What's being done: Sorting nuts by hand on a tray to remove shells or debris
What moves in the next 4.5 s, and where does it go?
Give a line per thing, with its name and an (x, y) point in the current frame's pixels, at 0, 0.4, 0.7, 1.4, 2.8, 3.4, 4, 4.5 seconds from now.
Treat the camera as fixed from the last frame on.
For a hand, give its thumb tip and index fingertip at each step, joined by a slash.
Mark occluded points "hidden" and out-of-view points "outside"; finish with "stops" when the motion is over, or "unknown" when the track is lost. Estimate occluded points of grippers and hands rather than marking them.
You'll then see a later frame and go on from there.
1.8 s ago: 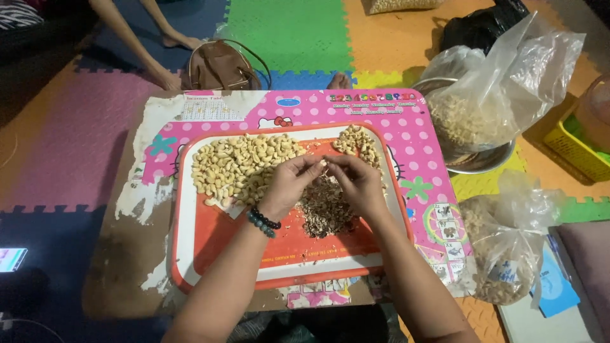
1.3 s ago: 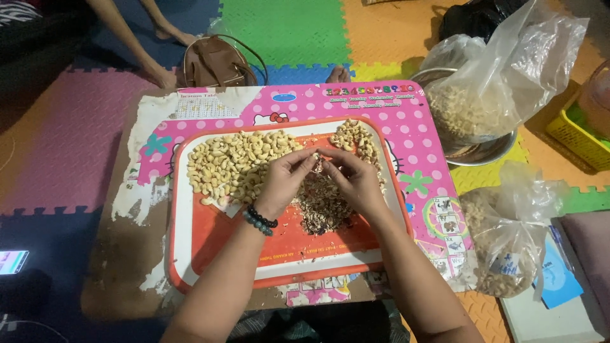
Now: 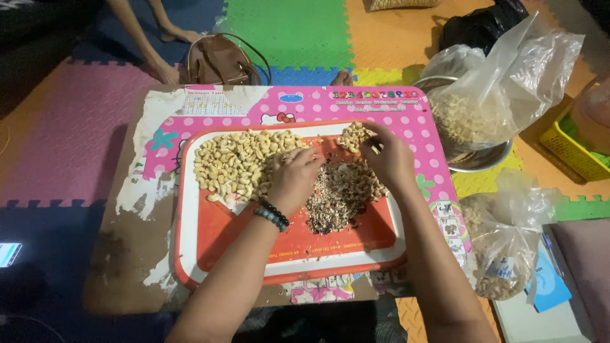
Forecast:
left hand: (318, 168)/(325, 158) (316, 158)/(320, 152) (326, 163)/(326, 157) (324, 159)/(327, 151) (326, 159)/(329, 161) (325, 156)/(328, 157) (325, 160)/(328, 160) (315, 168)/(322, 163)
right hand: (362, 148)/(364, 125) (345, 160)/(348, 131) (326, 171)/(334, 139) (339, 164)/(337, 148) (342, 162)/(337, 154) (335, 166)/(331, 155) (347, 159)/(343, 151) (358, 144)/(359, 121)

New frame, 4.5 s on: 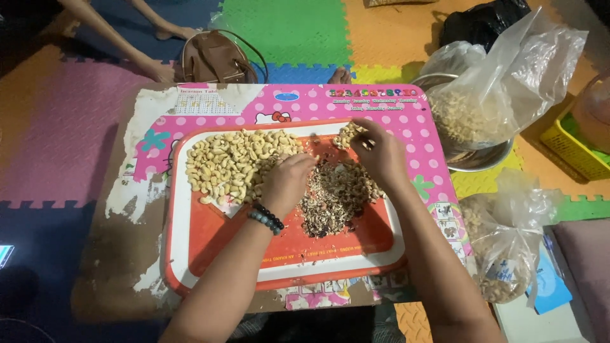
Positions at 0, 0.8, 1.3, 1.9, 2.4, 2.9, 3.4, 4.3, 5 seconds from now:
cashew nut: hidden (331, 152) (319, 155) (322, 158) (321, 160) (319, 156) (318, 156) (322, 156) (326, 157)
left hand: (308, 169)/(316, 163) (316, 161)/(317, 149) (317, 157)/(320, 148) (321, 162)/(320, 153) (319, 161)/(318, 156) (317, 157)/(317, 151) (318, 158)/(317, 152) (321, 160)/(319, 152) (323, 161)/(320, 155)
right hand: (353, 144)/(354, 120) (330, 152)/(336, 124) (348, 157)/(346, 143) (330, 171)/(327, 159) (329, 173)/(325, 164) (328, 167)/(323, 158) (338, 159)/(333, 150) (329, 166)/(328, 148) (339, 157)/(336, 149)

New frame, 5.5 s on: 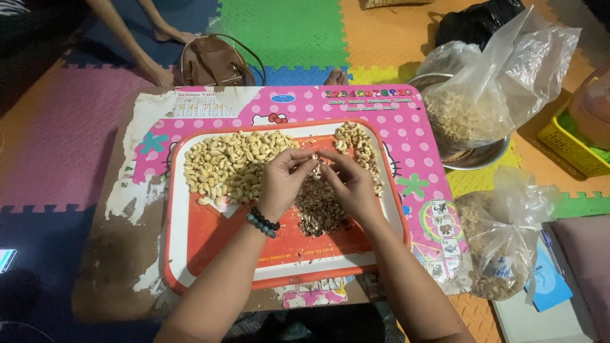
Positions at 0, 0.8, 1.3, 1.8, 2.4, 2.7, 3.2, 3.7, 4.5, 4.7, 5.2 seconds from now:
left hand: (316, 161)/(312, 151) (310, 158)/(313, 148) (308, 155)/(311, 159) (314, 157)/(317, 161) (312, 156)/(316, 161) (314, 161)/(316, 163) (315, 161)/(317, 163) (312, 161)/(315, 158) (317, 162)/(315, 157) (318, 162)/(315, 158) (302, 154)/(303, 155)
right hand: (320, 168)/(320, 150) (322, 167)/(322, 150) (317, 170)/(317, 156) (324, 167)/(319, 157) (321, 167)/(318, 158) (326, 167)/(321, 155) (327, 169)/(319, 160) (325, 170)/(321, 160) (324, 167)/(321, 151) (324, 168)/(321, 157) (345, 158)/(342, 144)

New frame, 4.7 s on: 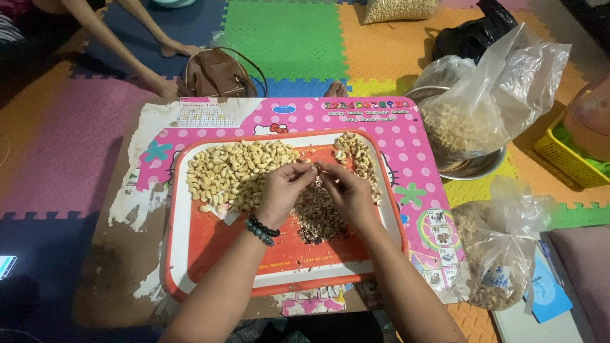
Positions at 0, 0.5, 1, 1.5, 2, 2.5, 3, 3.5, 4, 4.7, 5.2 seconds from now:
left hand: (316, 169)/(313, 166) (300, 162)/(301, 163) (309, 168)/(309, 154) (296, 177)/(305, 168) (308, 172)/(314, 159) (308, 164)/(311, 158) (303, 162)/(304, 156) (307, 164)/(308, 159) (313, 172)/(309, 155) (311, 174)/(310, 164) (311, 177)/(309, 170)
right hand: (322, 175)/(319, 164) (342, 165)/(339, 151) (349, 151)/(349, 125) (335, 157)/(337, 134) (331, 164)/(333, 137) (332, 155)/(335, 132) (319, 175)/(318, 158) (320, 173)/(319, 155) (318, 175)/(317, 156) (313, 182)/(312, 160) (314, 180)/(310, 174)

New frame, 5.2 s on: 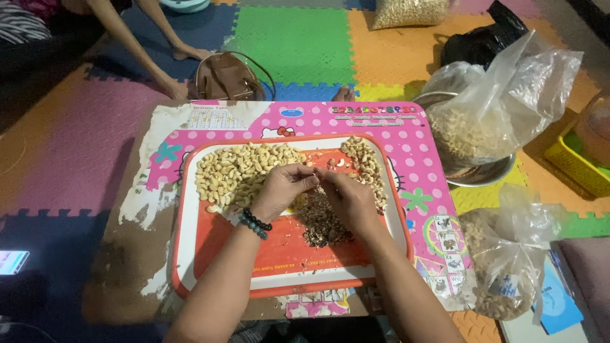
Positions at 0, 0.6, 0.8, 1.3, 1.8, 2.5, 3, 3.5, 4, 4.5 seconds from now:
left hand: (319, 179)/(317, 172) (321, 182)/(317, 172) (321, 179)/(318, 170) (318, 172)/(319, 176) (311, 169)/(314, 170) (315, 169)/(319, 175) (313, 167)/(316, 173) (314, 169)/(316, 175) (319, 174)/(321, 172) (312, 171)/(315, 167)
right hand: (322, 181)/(318, 176) (318, 184)/(314, 167) (322, 179)/(317, 173) (326, 179)/(320, 171) (321, 179)/(318, 159) (324, 180)/(319, 168) (321, 180)/(319, 165) (327, 177)/(324, 165) (331, 176)/(324, 168) (322, 186)/(317, 173)

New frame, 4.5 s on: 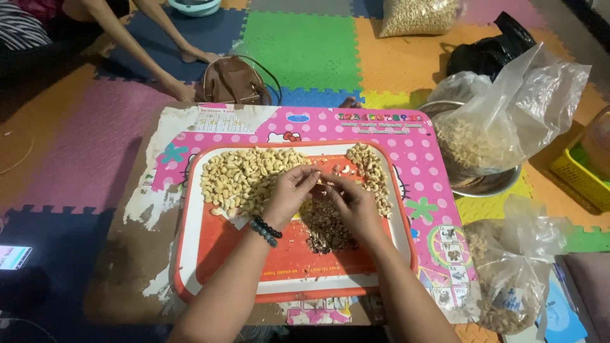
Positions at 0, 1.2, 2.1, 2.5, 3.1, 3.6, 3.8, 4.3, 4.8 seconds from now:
right hand: (327, 190)/(323, 177) (333, 183)/(326, 175) (333, 188)/(326, 177) (328, 187)/(325, 176) (346, 167)/(346, 150) (331, 173)/(339, 146) (330, 167)/(341, 141) (337, 176)/(335, 157) (334, 179)/(333, 161)

